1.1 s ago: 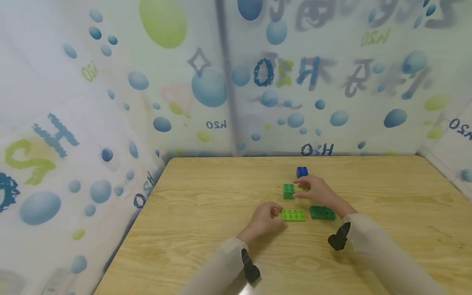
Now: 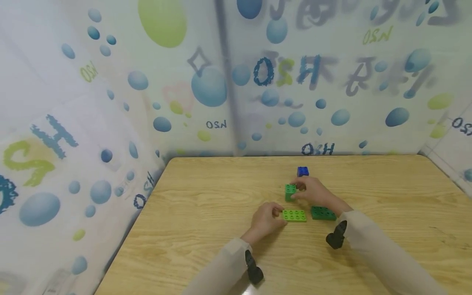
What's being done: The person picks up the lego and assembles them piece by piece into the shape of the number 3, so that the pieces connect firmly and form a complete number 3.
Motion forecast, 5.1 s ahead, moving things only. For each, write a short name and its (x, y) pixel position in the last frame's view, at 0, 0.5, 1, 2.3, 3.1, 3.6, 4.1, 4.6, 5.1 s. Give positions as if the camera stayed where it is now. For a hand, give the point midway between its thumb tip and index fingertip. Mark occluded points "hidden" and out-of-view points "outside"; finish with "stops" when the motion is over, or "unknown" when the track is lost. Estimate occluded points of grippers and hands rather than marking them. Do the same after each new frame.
green square lego brick: (291, 193) (297, 202) (302, 210) stops
right hand: (287, 191) (293, 200) (298, 208) (297, 211) (303, 206) (321, 205) (328, 213) stops

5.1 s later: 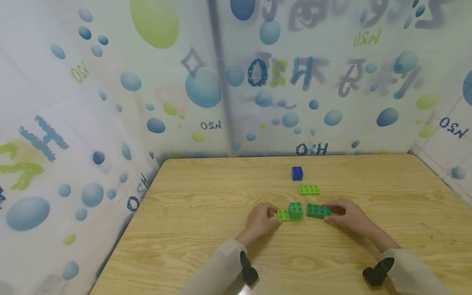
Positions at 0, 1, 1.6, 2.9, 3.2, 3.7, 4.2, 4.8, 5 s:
dark green long lego brick: (319, 211) (302, 200) (293, 204) stops
right hand: (319, 211) (304, 201) (294, 204) (292, 205) (291, 206) (292, 206) (297, 204) (304, 174) (300, 169)

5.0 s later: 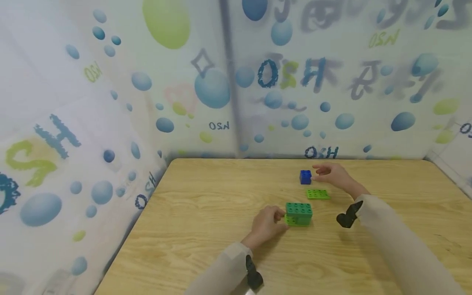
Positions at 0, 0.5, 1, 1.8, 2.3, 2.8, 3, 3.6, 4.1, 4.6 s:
blue square lego brick: (305, 177) (305, 177) (305, 177) (305, 173) (303, 173) (303, 182) (302, 186) (307, 199) (307, 202) (307, 203)
right hand: (309, 172) (304, 174) (302, 175) (302, 171) (301, 169) (301, 179) (300, 183) (304, 195) (305, 200) (305, 202)

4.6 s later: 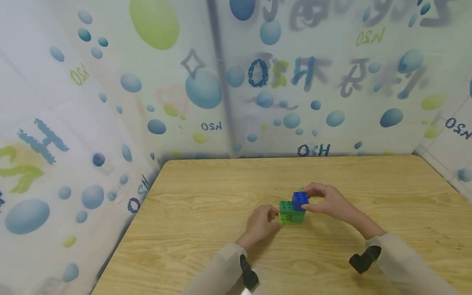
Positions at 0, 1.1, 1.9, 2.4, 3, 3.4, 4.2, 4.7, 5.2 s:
lime green flat lego plate: (311, 193) (311, 193) (311, 193) (311, 193) (310, 191) (310, 191) (312, 189) (313, 187) (306, 181)
right hand: (297, 200) (296, 203) (298, 201) (315, 191) (313, 191) (311, 191) (311, 191) (314, 188) (308, 183)

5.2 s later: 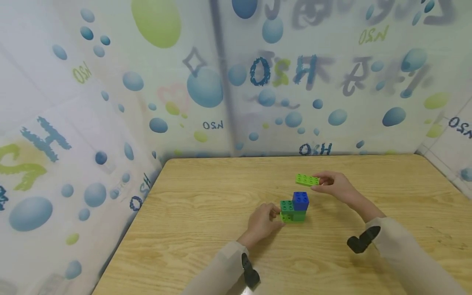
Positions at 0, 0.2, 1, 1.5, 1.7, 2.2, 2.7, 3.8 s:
lime green flat lego plate: (308, 180) (304, 179) (296, 190) (296, 193) stops
right hand: (309, 182) (306, 180) (298, 191) (297, 195) (297, 195) (297, 197) stops

